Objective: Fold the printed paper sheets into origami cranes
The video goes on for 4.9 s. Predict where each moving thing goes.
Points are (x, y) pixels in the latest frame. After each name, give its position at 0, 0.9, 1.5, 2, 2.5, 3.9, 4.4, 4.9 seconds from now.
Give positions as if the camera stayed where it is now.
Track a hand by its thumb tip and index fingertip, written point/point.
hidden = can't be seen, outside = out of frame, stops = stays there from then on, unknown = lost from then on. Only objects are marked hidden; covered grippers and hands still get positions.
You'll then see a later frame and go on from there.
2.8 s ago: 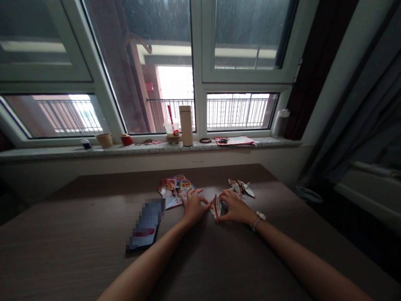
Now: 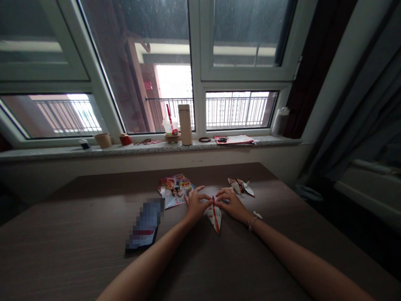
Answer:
red and white printed origami paper: (214, 215) (215, 216) (215, 207) (215, 208) (215, 209) (215, 209) (214, 206) (214, 205)
left hand: (211, 201)/(211, 201) (210, 198)/(210, 197) (211, 202)/(211, 198) (209, 205)/(208, 207) (211, 204)/(211, 204) (211, 206)/(212, 203) (210, 204)/(211, 202) (215, 211)/(211, 200)

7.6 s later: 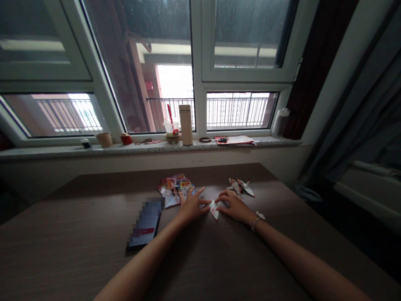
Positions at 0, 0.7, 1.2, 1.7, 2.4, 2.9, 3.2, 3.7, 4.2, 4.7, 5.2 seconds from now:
right hand: (218, 209)/(215, 203) (216, 209)/(216, 202) (216, 218)/(216, 202) (218, 213)/(215, 200) (218, 201)/(219, 201) (217, 202)/(215, 202) (216, 204)/(213, 205) stops

